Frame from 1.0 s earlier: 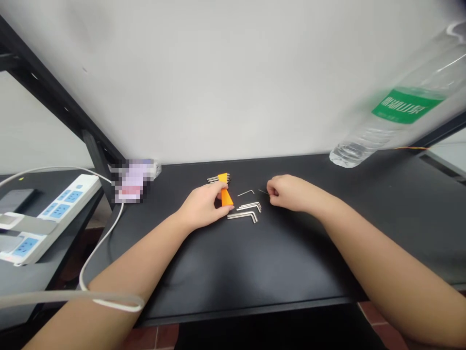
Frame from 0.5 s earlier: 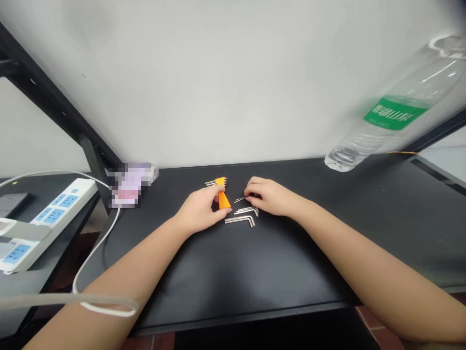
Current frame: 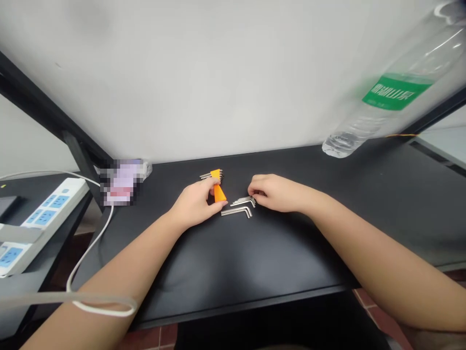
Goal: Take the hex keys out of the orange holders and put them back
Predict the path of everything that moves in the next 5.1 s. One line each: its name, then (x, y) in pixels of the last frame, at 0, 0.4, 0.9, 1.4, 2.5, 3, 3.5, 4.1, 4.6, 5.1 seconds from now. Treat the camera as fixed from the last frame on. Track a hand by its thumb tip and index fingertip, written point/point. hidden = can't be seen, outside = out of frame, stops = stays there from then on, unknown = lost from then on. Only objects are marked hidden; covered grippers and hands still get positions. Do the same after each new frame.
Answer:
large silver hex key: (237, 211) (237, 211) (234, 214) (231, 213) (237, 196) (237, 201) (227, 203) (236, 202) (235, 212) (236, 211)
left hand: (225, 204)/(222, 185) (225, 203)/(221, 184) (224, 202)/(221, 184) (222, 202)/(221, 183) (224, 205)/(219, 187) (226, 208)/(221, 190) (222, 202)/(220, 182) (217, 197)/(216, 177) stops
right hand: (257, 197)/(254, 201) (252, 205)/(250, 206) (247, 214)/(246, 213) (244, 213)/(249, 218) (246, 195)/(244, 197) (243, 201)/(243, 204) (233, 206)/(231, 202) (249, 207)/(251, 211) (250, 210)/(251, 215) (256, 214)/(257, 216)

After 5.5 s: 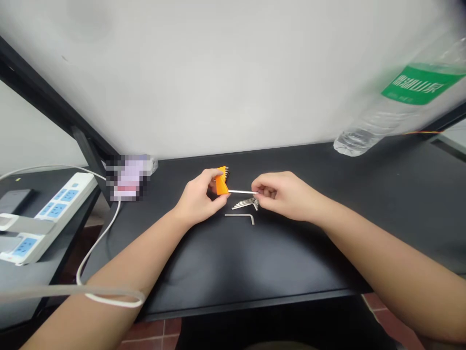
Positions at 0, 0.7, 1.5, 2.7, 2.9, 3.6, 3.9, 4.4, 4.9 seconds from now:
large silver hex key: (243, 192) (232, 194) (231, 197) (231, 196) (230, 195) (233, 197) (236, 200) stops
large silver hex key: (240, 215) (240, 215) (243, 191) (231, 190) (230, 189) (233, 193) (233, 193) (235, 194) (236, 196)
medium silver hex key: (244, 203) (244, 203) (244, 203) (244, 203) (242, 203) (240, 186) (236, 191) stops
medium silver hex key: hidden hidden hidden hidden hidden (244, 204) (244, 204) (244, 203) (248, 189)
left hand: (226, 195)/(223, 175) (228, 197)/(225, 177) (225, 197)/(226, 176) (225, 195)/(227, 173) (225, 194)/(227, 173) (229, 197)/(231, 175) (232, 201)/(234, 180) stops
right hand: (260, 198)/(258, 198) (239, 196)/(240, 204) (260, 196)/(253, 199) (253, 204)/(251, 207) (252, 205)/(256, 209) (256, 190)/(246, 193) (248, 197)/(238, 200) (254, 203)/(248, 205) (260, 197)/(257, 197)

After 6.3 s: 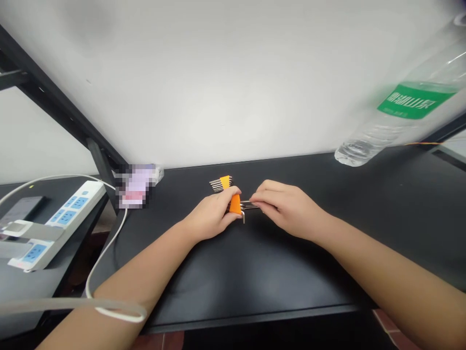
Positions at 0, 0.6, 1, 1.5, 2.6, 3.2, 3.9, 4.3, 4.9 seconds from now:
orange hex key holder: (235, 204) (237, 205) (235, 203) (231, 204) (231, 208) (235, 214) (234, 208) stops
small silver hex key: (252, 207) (252, 207) (252, 207) (251, 208) (243, 205) (243, 212) (241, 206) hidden hidden
left hand: (240, 216)/(241, 196) (240, 216)/(242, 199) (238, 214)/(240, 193) (232, 216)/(240, 195) (232, 219)/(239, 201) (237, 224)/(243, 210) (234, 217)/(240, 199) stops
right hand: (259, 203)/(252, 207) (254, 204)/(249, 209) (263, 197)/(258, 201) (262, 209)/(261, 212) (256, 209)/(250, 212) (248, 218)/(249, 217) (260, 208)/(259, 209) (260, 208)/(259, 211) (257, 206)/(256, 210)

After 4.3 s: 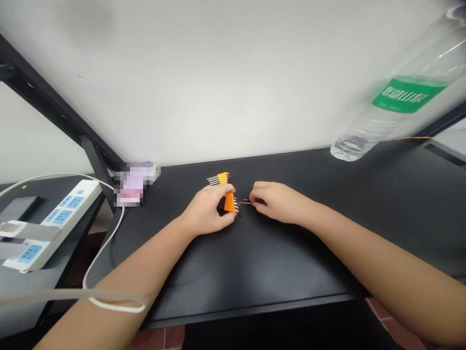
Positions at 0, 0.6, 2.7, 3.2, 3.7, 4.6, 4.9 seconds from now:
orange hex key holder: (229, 202) (229, 203) (238, 207) (237, 207) (236, 204) (231, 203) (231, 205)
tiny silver hex key: hidden hidden (256, 200) (256, 200) (256, 200) (241, 198) (241, 198)
left hand: (231, 212)/(235, 194) (231, 212)/(235, 195) (241, 216)/(240, 196) (240, 214)/(240, 196) (238, 216)/(240, 197) (231, 216)/(236, 197) (232, 217)/(236, 199)

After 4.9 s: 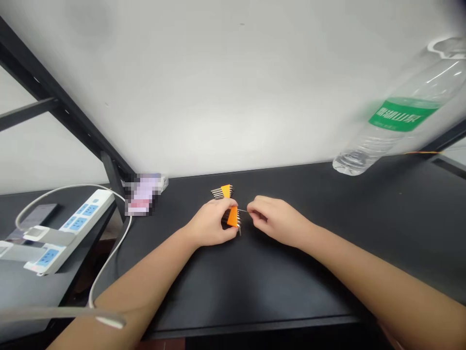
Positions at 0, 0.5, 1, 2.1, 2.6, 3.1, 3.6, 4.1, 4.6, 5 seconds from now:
orange hex key holder: (233, 217) (235, 219) (238, 220) (240, 216) (262, 202) (273, 197) stops
orange hex key holder: (226, 191) (226, 191) (226, 191) (226, 191) (226, 193) (232, 203) (239, 214) (239, 218) (235, 216) (233, 214)
bunch of silver hex keys: (218, 193) (218, 193) (218, 193) (218, 193) (222, 200) (226, 207) (233, 216) (235, 219) (239, 215) (240, 213)
left hand: (234, 228)/(239, 210) (236, 230)/(242, 213) (242, 231)/(245, 215) (247, 229)/(247, 207) (230, 211)/(226, 186) (234, 214)/(232, 202) (242, 227)/(243, 212) (244, 230)/(242, 221) (240, 226)/(231, 223) (239, 225)/(226, 223)
right hand: (255, 215)/(253, 219) (253, 216)/(245, 217) (240, 213)/(243, 216) (237, 213)/(249, 216) (264, 207)/(268, 207) (246, 215)/(237, 196) (244, 218)/(239, 205) stops

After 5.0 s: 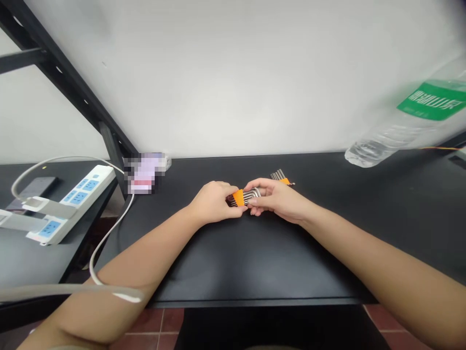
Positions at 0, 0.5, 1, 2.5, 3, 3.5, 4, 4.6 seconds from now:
orange hex key holder: (239, 197) (235, 199) (235, 200) (223, 192) (234, 187) (234, 186) (236, 188) (237, 192)
large silver hex key: hidden hidden hidden hidden (250, 187) (257, 178) (252, 181) (251, 186)
left hand: (244, 208)/(231, 205) (241, 210)/(229, 203) (241, 210)/(232, 203) (226, 200)/(227, 191) (235, 197)/(240, 182) (232, 196)/(237, 179) (236, 200)/(234, 180) (237, 203)/(239, 188)
right hand: (250, 202)/(245, 191) (252, 200)/(248, 189) (255, 200)/(250, 194) (253, 234)/(248, 194) (267, 189)/(262, 189) (276, 183)/(269, 183) (273, 185)/(260, 183) (276, 189)/(259, 187)

